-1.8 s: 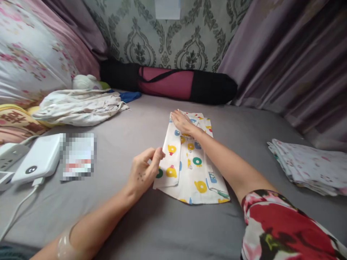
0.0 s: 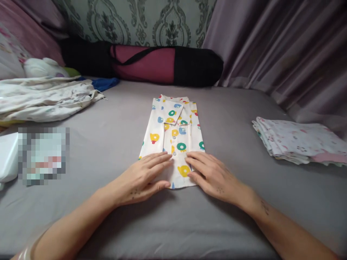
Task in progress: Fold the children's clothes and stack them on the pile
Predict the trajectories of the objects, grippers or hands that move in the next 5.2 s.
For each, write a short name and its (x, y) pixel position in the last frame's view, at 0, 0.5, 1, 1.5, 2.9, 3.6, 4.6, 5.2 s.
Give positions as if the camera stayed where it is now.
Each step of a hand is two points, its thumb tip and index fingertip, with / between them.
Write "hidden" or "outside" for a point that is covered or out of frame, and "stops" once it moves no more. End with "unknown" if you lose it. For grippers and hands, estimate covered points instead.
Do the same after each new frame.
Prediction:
white children's shirt with colorful letter print: (173, 139) (173, 139) (174, 140) (174, 140) (174, 128) stops
left hand: (167, 183)/(175, 164) (167, 190)/(176, 160) (145, 179)/(156, 171) (140, 166)/(151, 164) (147, 147)/(150, 143) (166, 148)/(169, 136) (136, 124)/(139, 122) (129, 122)/(137, 124)
right hand: (189, 175)/(181, 162) (188, 190)/(176, 164) (207, 185)/(196, 173) (211, 171)/(199, 172) (205, 151)/(198, 145) (181, 163)/(168, 148) (172, 156)/(160, 143) (148, 160)/(136, 146)

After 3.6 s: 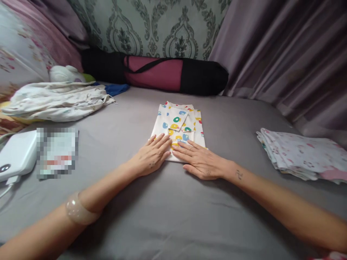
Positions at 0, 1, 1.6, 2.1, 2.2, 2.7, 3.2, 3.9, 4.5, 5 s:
left hand: (169, 154)/(173, 142) (142, 129)/(145, 127) (137, 126)/(143, 128) (144, 130)/(147, 129) (153, 138)/(156, 133) (162, 150)/(168, 143) (147, 136)/(150, 134) (154, 143)/(154, 135) (149, 147)/(156, 135) (146, 149)/(158, 138)
right hand: (183, 169)/(171, 153) (174, 162)/(163, 148) (151, 164)/(141, 150) (163, 155)/(155, 138) (171, 156)/(164, 140) (193, 133)/(185, 122) (209, 145)/(208, 150) (201, 150)/(201, 143) (205, 154)/(202, 143) (206, 155)/(198, 146)

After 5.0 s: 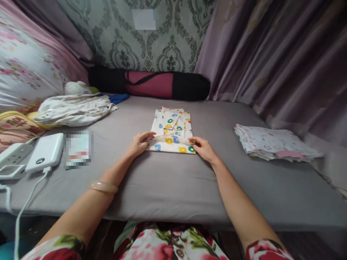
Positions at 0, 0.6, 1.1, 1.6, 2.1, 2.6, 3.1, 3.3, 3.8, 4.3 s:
left hand: (146, 143)/(155, 135) (165, 140)/(168, 135) (166, 141)/(169, 139) (169, 146)/(172, 150) (170, 146)/(175, 147) (158, 139)/(162, 135) (165, 146)/(169, 137) stops
right hand: (193, 146)/(187, 140) (176, 142)/(173, 136) (179, 141)/(172, 134) (183, 135)/(180, 135) (191, 150)/(183, 140) (194, 134)/(190, 132) (177, 152)/(168, 142) (177, 152)/(168, 143) (176, 148)/(169, 143) (181, 144)/(174, 137)

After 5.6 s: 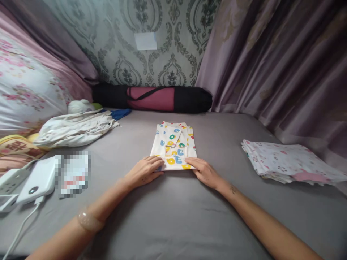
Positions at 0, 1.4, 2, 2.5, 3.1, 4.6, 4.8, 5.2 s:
white children's shirt with colorful letter print: (174, 147) (174, 161) (174, 158) stops
left hand: (161, 170)/(165, 165) (154, 151)/(156, 152) (155, 145)/(156, 147) (155, 145)/(153, 145) (166, 149)/(166, 142) (168, 154)/(165, 144) (174, 163)/(170, 150) (162, 153)/(163, 146)
right hand: (196, 169)/(184, 161) (195, 151)/(193, 152) (194, 147)/(195, 148) (195, 148)/(195, 145) (178, 149)/(176, 141) (183, 152)/(186, 142) (179, 156)/(182, 145) (177, 154)/(181, 144)

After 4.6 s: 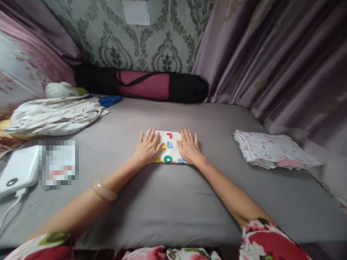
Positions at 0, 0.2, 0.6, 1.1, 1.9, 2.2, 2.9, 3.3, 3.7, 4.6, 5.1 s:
white children's shirt with colorful letter print: (169, 147) (169, 147) (169, 147) (169, 147) (169, 147) (169, 147) (169, 147) (169, 148) (169, 147) (174, 123) (172, 139)
left hand: (163, 144)/(160, 134) (169, 152)/(165, 139) (157, 142)/(157, 135) (142, 137)/(145, 133) (141, 138)/(144, 134) (154, 140)/(156, 133) (165, 143)/(162, 134) (160, 135)/(159, 132) (160, 136)/(159, 134) (153, 124)/(160, 121) (147, 151)/(161, 147)
right hand: (178, 142)/(182, 132) (175, 146)/(178, 135) (172, 143)/(176, 134) (160, 147)/(163, 136) (147, 141)/(148, 132) (161, 147)/(162, 137) (174, 143)/(178, 134) (181, 134)/(182, 133) (181, 138)/(181, 135) (194, 126)/(184, 123) (195, 153)/(182, 148)

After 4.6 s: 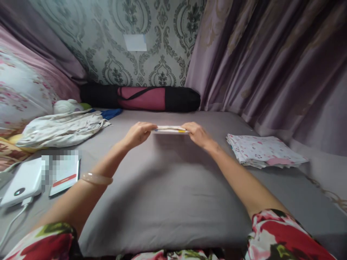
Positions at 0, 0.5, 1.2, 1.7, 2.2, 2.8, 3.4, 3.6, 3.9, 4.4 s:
white children's shirt with colorful letter print: (170, 130) (168, 144) stops
left hand: (151, 132)/(157, 129) (146, 157)/(159, 153) (166, 141)/(165, 134) (167, 138)/(167, 133) (164, 139)/(163, 134) (153, 140)/(152, 135) (142, 139)/(144, 136) (142, 139)/(144, 136) (143, 139)/(145, 136) (151, 146)/(151, 139)
right hand: (188, 132)/(178, 130) (191, 157)/(178, 153) (167, 142)/(167, 134) (170, 139)/(169, 132) (174, 138)/(175, 131) (176, 141)/(179, 134) (158, 143)/(160, 136) (157, 142)/(159, 136) (145, 144)/(147, 136) (173, 140)/(177, 134)

